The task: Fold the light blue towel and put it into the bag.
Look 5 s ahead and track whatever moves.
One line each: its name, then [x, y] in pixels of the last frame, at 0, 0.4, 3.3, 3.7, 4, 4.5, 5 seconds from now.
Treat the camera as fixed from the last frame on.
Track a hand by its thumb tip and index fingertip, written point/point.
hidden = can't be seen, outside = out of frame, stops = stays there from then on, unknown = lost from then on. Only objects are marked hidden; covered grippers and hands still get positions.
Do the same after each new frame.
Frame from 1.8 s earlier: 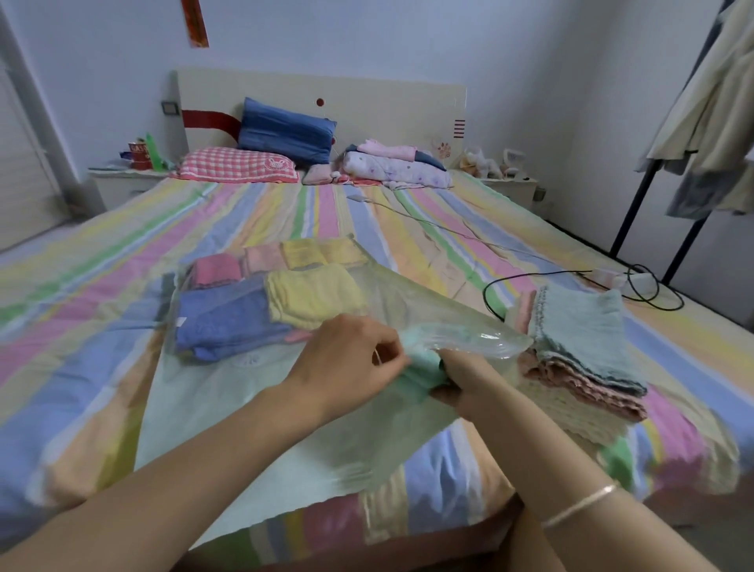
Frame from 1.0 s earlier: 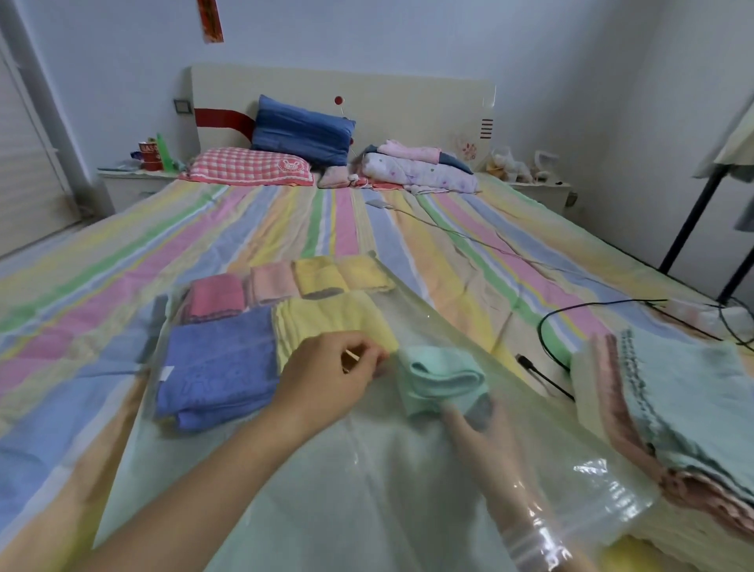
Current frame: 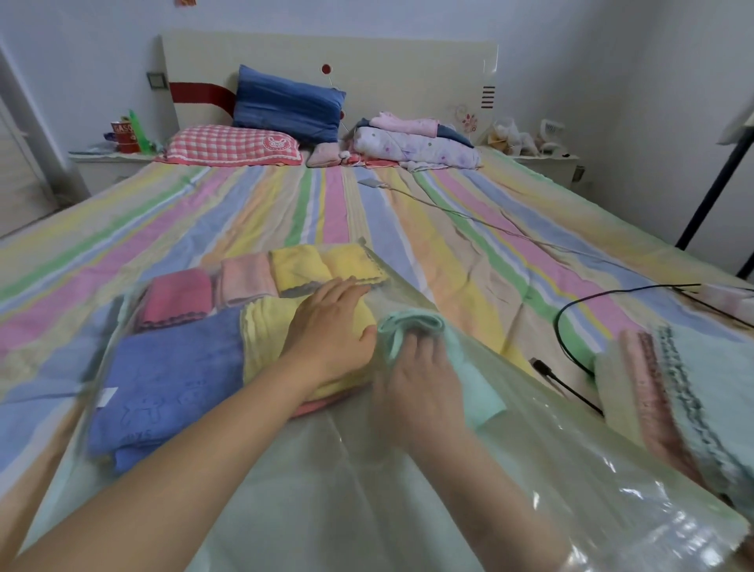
light blue towel: [438, 360] [422, 377] [394, 302] stops
left hand: [374, 320]/[368, 277] [370, 331]/[361, 306] [363, 285]/[352, 267] [348, 303]/[335, 285] [362, 319]/[359, 303] [429, 352]/[424, 319] [703, 516]/[704, 479]
right hand: [385, 381]/[408, 355] [391, 324]/[394, 307] [391, 333]/[388, 316] [413, 351]/[409, 334] [403, 336]/[402, 344] [437, 432]/[439, 439] outside

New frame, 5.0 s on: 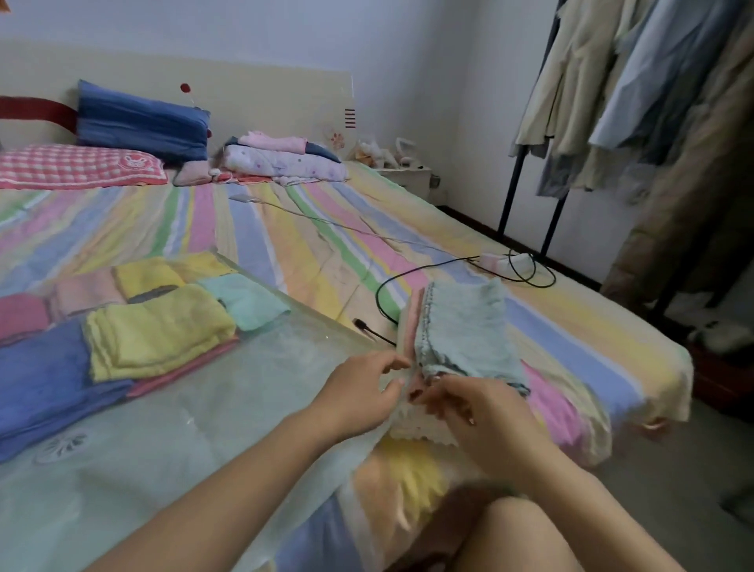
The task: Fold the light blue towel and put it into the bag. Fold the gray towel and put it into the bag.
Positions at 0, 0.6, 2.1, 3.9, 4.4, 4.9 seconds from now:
gray towel: [469, 333] [466, 331] [462, 355] outside [152, 451] [63, 467]
clear plastic storage bag: [177, 401] [177, 401] [177, 401] [164, 423] [164, 422] [174, 423]
left hand: [403, 374]/[412, 357] [388, 389]/[400, 374] [330, 387]/[347, 384] [109, 511]/[137, 498] [100, 508]/[123, 501] outside
right hand: [443, 400]/[420, 394] [473, 391]/[456, 354] [447, 324]/[468, 337] outside/[247, 551] [154, 461]/[143, 463] [42, 458]/[57, 456]

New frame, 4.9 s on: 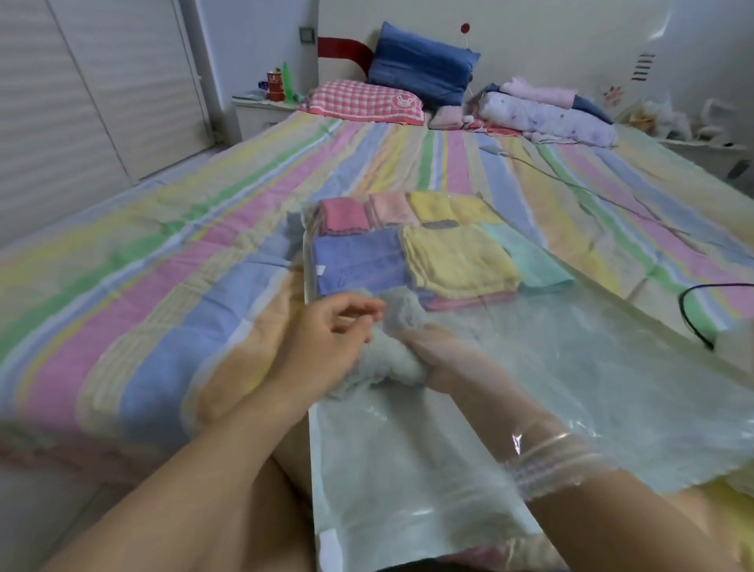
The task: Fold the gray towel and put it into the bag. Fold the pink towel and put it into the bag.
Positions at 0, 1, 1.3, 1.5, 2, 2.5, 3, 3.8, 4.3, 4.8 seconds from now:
gray towel: [379, 342] [362, 356] [360, 355] [362, 345] stops
pink towel with scalloped edge: outside outside outside outside outside outside outside outside [604, 407] [617, 459]
left hand: [365, 315]/[383, 305] [316, 339]/[303, 326] [313, 349]/[306, 322] [340, 341]/[350, 318] [641, 390]/[664, 392] [703, 461]/[699, 428] [704, 451]/[701, 426] [662, 348]/[685, 360] [489, 387]/[490, 366] [519, 343]/[542, 404]
right hand: [387, 331]/[386, 333] [345, 351]/[335, 319] [349, 353]/[341, 311] [377, 376]/[380, 326] [708, 469]/[653, 451] outside outside outside [532, 471]/[512, 436] [566, 415]/[577, 408]

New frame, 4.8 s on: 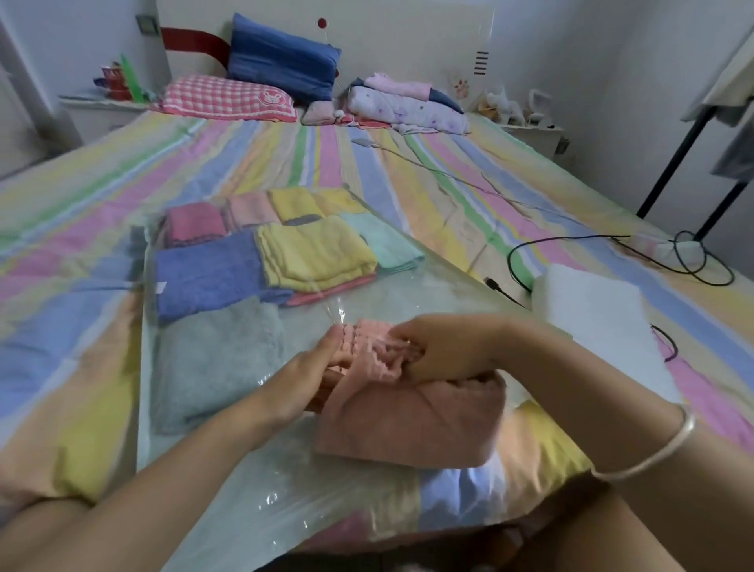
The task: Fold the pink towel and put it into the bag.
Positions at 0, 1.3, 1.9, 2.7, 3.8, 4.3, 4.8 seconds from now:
pink towel with scalloped edge: [406, 407] [392, 407] [476, 380] [522, 388] [440, 368] [380, 345] [330, 327]
clear plastic storage bag: [312, 336] [312, 336] [324, 349] [326, 350] [327, 350] [321, 338] [326, 336]
left hand: [345, 321]/[378, 373] [362, 367]/[349, 344] [406, 475]/[381, 423] [383, 486]/[385, 438] [362, 401]/[376, 374] [350, 381]/[381, 380] [278, 318]/[298, 320]
right hand: [397, 377]/[407, 369] [397, 391]/[385, 381] [523, 393]/[507, 389] [580, 404]/[555, 403] [494, 362]/[480, 359] unknown

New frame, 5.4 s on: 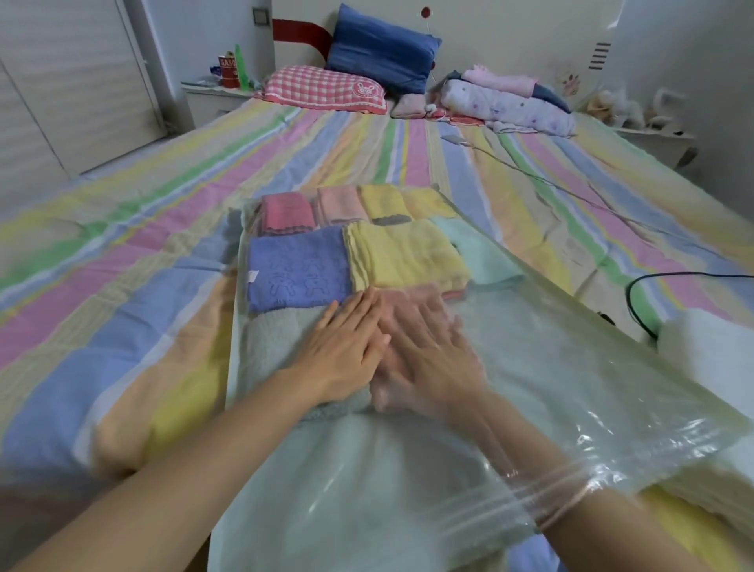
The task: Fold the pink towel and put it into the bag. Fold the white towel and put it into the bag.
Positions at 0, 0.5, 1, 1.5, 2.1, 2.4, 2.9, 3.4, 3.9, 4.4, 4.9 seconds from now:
white towel: [713, 366] [713, 366] [713, 366] [713, 366] outside outside outside outside outside outside outside
left hand: [383, 334]/[381, 294] [440, 333]/[433, 302] [648, 456]/[665, 418] [609, 439]/[582, 438] [619, 440]/[655, 422] [716, 471]/[722, 389] outside/[737, 459] [740, 385]/[679, 391] [745, 388]/[694, 383] outside/[753, 384] outside
right hand: [380, 357]/[383, 300] [444, 403]/[449, 346] outside/[739, 510] [712, 492]/[733, 455] outside outside outside outside outside outside outside

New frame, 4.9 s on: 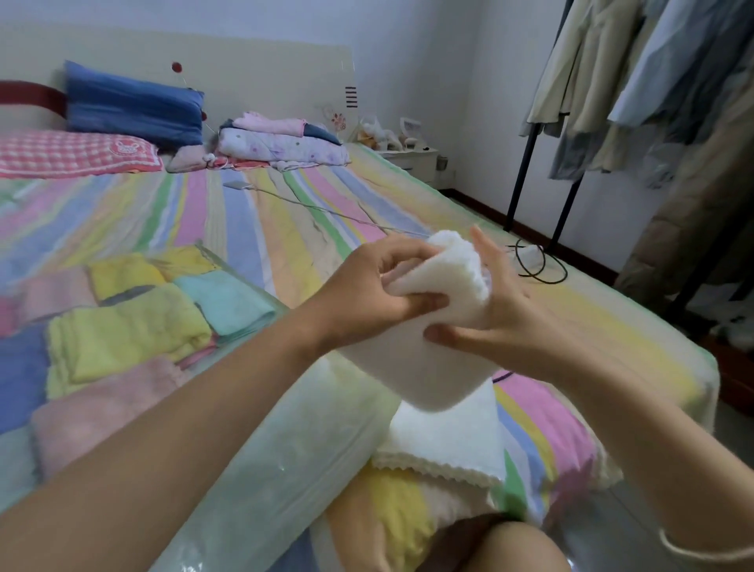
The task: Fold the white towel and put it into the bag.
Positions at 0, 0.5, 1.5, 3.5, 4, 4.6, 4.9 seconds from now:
white towel: [426, 330] [270, 482] [319, 474] hidden [240, 365] [257, 363] [264, 364]
clear plastic storage bag: [165, 407] [165, 407] [169, 438] [106, 461] [131, 450] [109, 450] [109, 450]
left hand: [447, 297]/[451, 255] [300, 410]/[338, 341] outside outside [141, 403]/[154, 406] [218, 384]/[221, 341] [238, 377]/[238, 339]
right hand: [425, 333]/[470, 227] [283, 459]/[266, 376] [323, 437]/[330, 431] unknown

